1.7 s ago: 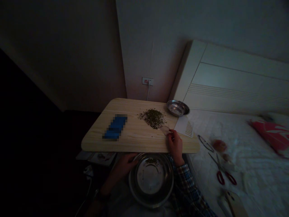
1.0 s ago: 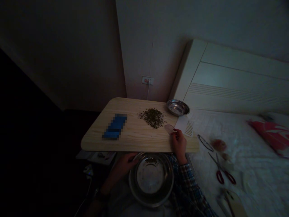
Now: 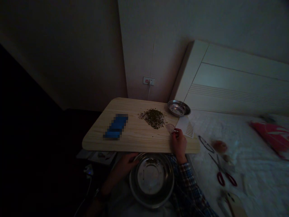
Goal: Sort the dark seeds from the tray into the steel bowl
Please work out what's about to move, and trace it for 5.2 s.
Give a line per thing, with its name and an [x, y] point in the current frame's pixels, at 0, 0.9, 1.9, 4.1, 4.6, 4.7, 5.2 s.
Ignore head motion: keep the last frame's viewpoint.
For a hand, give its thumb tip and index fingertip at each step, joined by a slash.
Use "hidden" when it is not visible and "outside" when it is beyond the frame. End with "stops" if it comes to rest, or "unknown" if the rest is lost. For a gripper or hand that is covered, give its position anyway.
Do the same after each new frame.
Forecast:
large steel bowl: [152, 179] [151, 179] [152, 180] [150, 135] stops
clear plastic protractor: [171, 128] [170, 127] [170, 126] [174, 113] stops
left hand: [140, 160]/[143, 155] [140, 160]/[143, 155] [140, 160]/[143, 155] [135, 128]/[134, 129] [123, 124]/[119, 119] [119, 126]/[113, 118] [119, 130]/[103, 121]
right hand: [175, 133]/[175, 130] [173, 132]/[174, 129] [172, 131]/[173, 128] [177, 115]/[178, 113] stops

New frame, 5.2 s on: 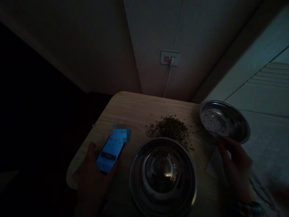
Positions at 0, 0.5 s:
smartphone with lit screen: [112, 151] [113, 142]
left hand: [116, 156]/[92, 142] [116, 151]/[95, 136]

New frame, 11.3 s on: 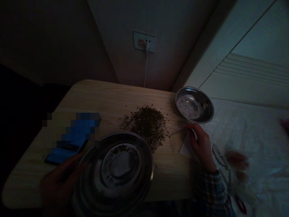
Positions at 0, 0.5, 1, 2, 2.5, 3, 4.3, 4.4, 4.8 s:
large steel bowl: [114, 174] [115, 171] [115, 168] hidden hidden hidden [115, 168] stops

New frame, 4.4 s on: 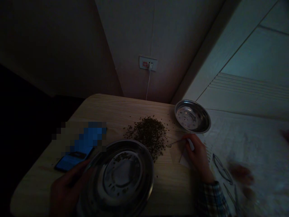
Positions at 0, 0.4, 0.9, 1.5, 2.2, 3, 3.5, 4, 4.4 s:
right hand: [188, 143]/[183, 139] [188, 143]/[184, 139] [188, 142]/[184, 137] [187, 142]/[184, 137] [188, 143]/[184, 138] [188, 141]/[185, 136] [187, 142]/[184, 134] [187, 142]/[183, 135] [185, 143]/[182, 135]

